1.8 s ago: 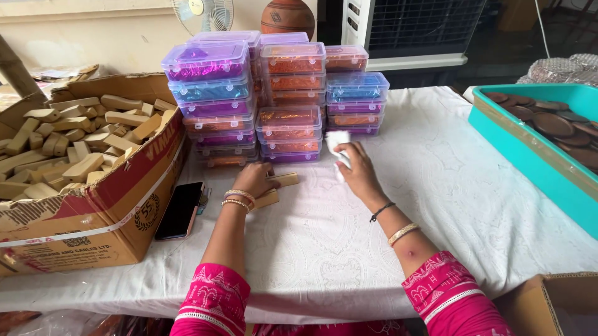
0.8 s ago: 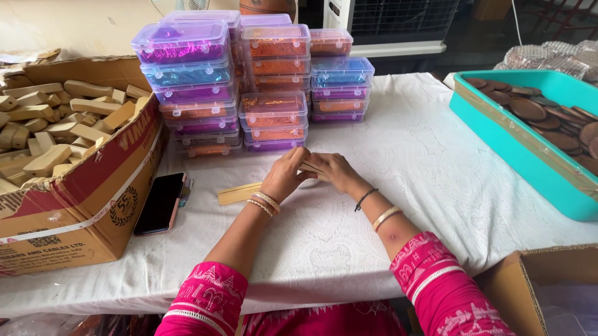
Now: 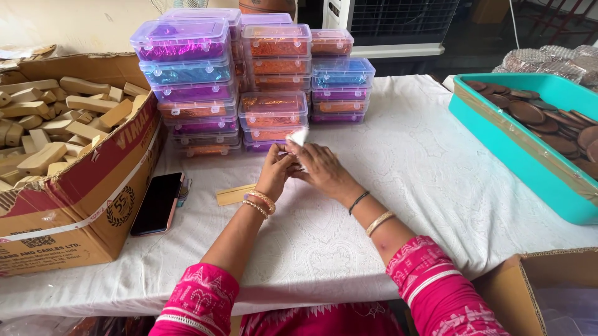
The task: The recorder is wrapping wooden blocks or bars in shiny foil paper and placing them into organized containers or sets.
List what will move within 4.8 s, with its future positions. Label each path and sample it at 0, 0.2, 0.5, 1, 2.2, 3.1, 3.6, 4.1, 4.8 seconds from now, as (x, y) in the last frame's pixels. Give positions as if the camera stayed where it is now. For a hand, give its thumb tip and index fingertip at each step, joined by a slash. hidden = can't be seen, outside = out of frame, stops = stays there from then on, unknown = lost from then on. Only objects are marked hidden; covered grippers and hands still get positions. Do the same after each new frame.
white wiping cloth: (298, 137) (325, 164) (315, 163) (328, 165) (337, 154) (319, 158) (333, 148) (352, 153) (373, 157)
pale wooden block: (293, 161) (312, 162) (312, 166) (328, 180) (292, 171) stops
pale wooden block: (236, 194) (236, 194) (236, 194) (236, 194) (270, 189) (296, 167) (305, 168) (310, 154) (313, 180)
left hand: (294, 152)/(292, 148) (301, 152)/(298, 150) (308, 159)/(304, 153) (313, 173)/(315, 161) (269, 199)/(263, 182) (300, 165)/(296, 161) (303, 161)/(304, 162) (291, 158)/(284, 155) (289, 173)/(282, 159)
right hand: (290, 177)/(287, 142) (309, 177)/(312, 158) (303, 176)/(308, 152) (313, 182)/(314, 168) (328, 151)/(330, 146) (289, 174)/(293, 154) (297, 175)/(298, 156) (343, 134)/(351, 135) (322, 186)/(319, 172)

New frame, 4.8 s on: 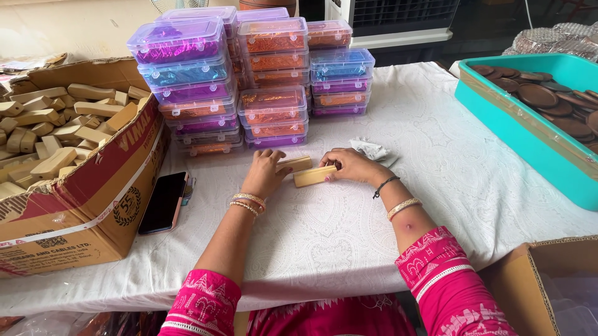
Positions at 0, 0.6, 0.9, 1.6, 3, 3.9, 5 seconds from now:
white wiping cloth: (372, 149) (372, 149) (372, 149) (358, 152) (304, 154) (343, 150) (325, 125)
pale wooden block: (293, 164) (280, 147) (299, 151) (313, 156) hidden (316, 156) (309, 150)
pale wooden block: (315, 175) (317, 163) (317, 161) (314, 163) hidden (319, 163) (315, 157)
left hand: (291, 169)/(283, 156) (274, 158)/(264, 147) (291, 161)/(283, 151) (302, 160)/(299, 151) (298, 169)/(292, 147) (306, 171)/(298, 159) (305, 158)/(299, 157)
right hand: (325, 181)/(321, 168) (327, 160)/(328, 158) (329, 154)/(328, 145) (362, 145)/(359, 143) (307, 163)/(295, 156) (344, 147)/(341, 139) (326, 144)/(320, 127)

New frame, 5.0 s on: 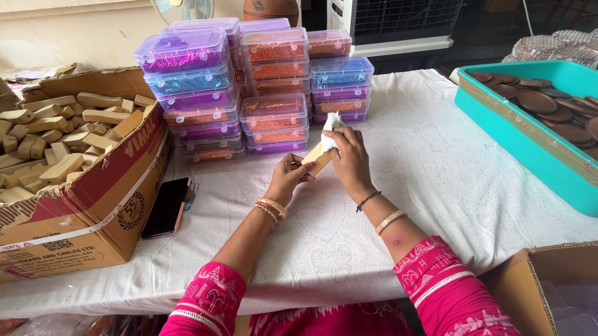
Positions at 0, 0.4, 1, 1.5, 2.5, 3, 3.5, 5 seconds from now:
white wiping cloth: (331, 131) (309, 149) (329, 159) (344, 133) (314, 172) (333, 149) (337, 165) (308, 171)
pale wooden block: (315, 155) (310, 132) (315, 142) (319, 148) (307, 173) (321, 167) (317, 167) (301, 149)
pale wooden block: (320, 162) (318, 130) (324, 146) (324, 154) (308, 178) (322, 173) (318, 173) hidden
left hand: (311, 163)/(305, 162) (298, 155)/(294, 153) (313, 163)/(305, 158) (313, 168)/(303, 158) (310, 182)/(304, 168) (308, 178)/(301, 166) (307, 177)/(300, 165) (287, 155)/(286, 159)
right hand: (331, 149)/(325, 133) (313, 166)/(302, 152) (339, 141)/(332, 136) (353, 133)/(345, 129) (317, 171)/(313, 162) (341, 151)/(338, 144) (341, 165)/(329, 155) (319, 173)/(304, 168)

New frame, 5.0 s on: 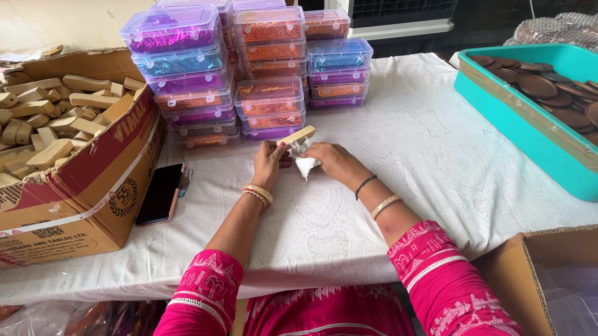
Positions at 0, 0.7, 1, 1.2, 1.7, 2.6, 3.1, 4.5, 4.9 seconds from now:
white wiping cloth: (304, 159) (335, 138) (332, 150) (337, 140) (318, 150) (350, 128) (377, 140) stops
pale wooden block: (296, 136) (319, 156) (314, 158) (319, 156) (311, 158) (316, 149) (313, 150) stops
pale wooden block: hidden (324, 165) (316, 164) (323, 162) (314, 163) (317, 156) (313, 157) (311, 155) (311, 153)
left hand: (282, 143)/(281, 146) (305, 164)/(302, 153) (309, 169)/(304, 154) (309, 168)/(304, 154) (309, 168)/(301, 154) (310, 164)/(301, 150) (301, 165)/(302, 147) (296, 147)/(294, 149) (293, 142)/(292, 148)
right hand: (314, 161)/(300, 156) (326, 141)/(331, 140) (329, 172)/(329, 146) (331, 154)/(333, 138) (315, 154)/(315, 148) (347, 129)/(350, 122) (321, 161)/(318, 145) (321, 149)/(324, 147) (315, 156)/(313, 142)

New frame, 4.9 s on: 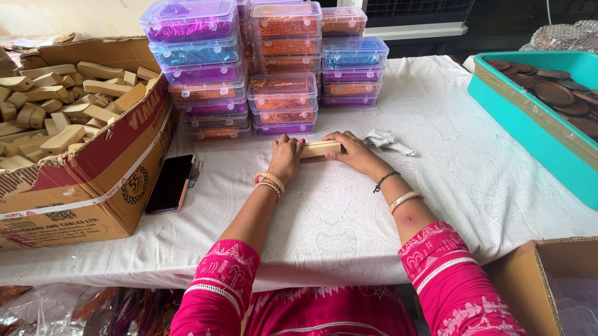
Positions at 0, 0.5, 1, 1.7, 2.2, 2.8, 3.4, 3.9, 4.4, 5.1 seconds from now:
clear plastic bag of foil wrappers: (75, 313) (75, 313) (75, 313) (75, 313) (75, 313) (75, 313) (75, 313) outside outside (69, 329)
left hand: (303, 141)/(301, 146) (307, 149)/(300, 141) (303, 147)/(300, 136) (302, 148)/(301, 137) (304, 144)/(299, 132) (161, 135)/(157, 126) outside outside outside (120, 324)/(117, 325)
right hand: (325, 156)/(323, 142) (328, 152)/(324, 137) (328, 142)/(328, 138) (328, 143)/(327, 135) (334, 141)/(335, 129) (349, 133)/(354, 123) stops

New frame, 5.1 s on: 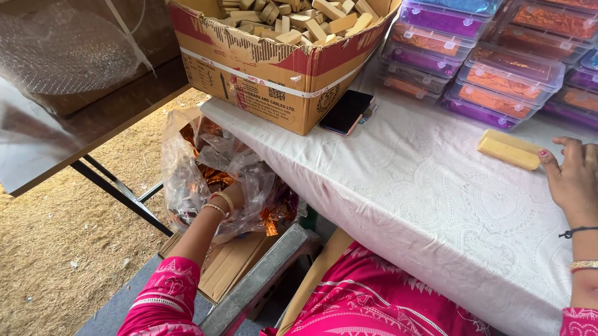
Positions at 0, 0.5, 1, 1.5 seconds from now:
shiny foil sheet: hidden hidden (189, 137) (167, 114)
left hand: (237, 201)/(235, 200) (234, 182)/(234, 180) (208, 157)/(207, 159) (169, 121)/(177, 125)

